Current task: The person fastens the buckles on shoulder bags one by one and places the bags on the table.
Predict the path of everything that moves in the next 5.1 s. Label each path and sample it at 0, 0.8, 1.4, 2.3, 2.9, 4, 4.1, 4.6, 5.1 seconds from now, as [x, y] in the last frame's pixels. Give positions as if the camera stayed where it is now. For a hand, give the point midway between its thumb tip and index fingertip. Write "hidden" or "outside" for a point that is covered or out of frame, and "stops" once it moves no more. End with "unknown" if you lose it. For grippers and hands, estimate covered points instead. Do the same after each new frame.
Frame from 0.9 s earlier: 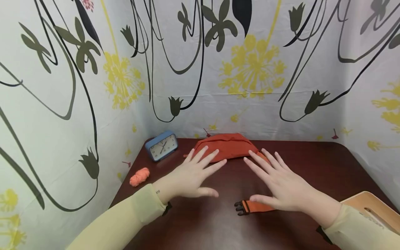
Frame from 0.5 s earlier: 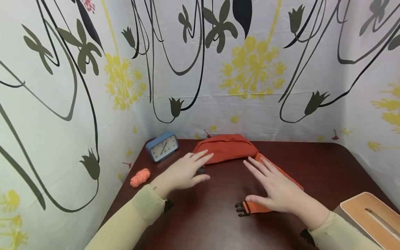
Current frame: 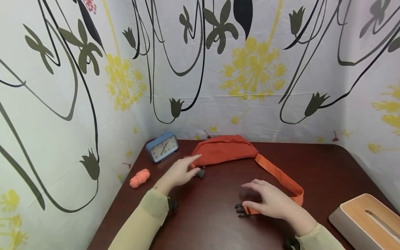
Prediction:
left hand: [205, 162] [201, 169] stops
right hand: [245, 194] [247, 208] [247, 207] [244, 200] [237, 195] [226, 184] [227, 184] [223, 182] [220, 179]

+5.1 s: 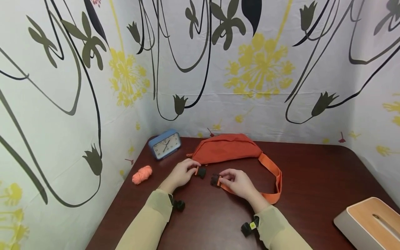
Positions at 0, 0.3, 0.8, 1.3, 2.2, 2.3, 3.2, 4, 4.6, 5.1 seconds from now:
right hand: [223, 178] [221, 176] [219, 174] [216, 173] [215, 173] [214, 173] [212, 171] stops

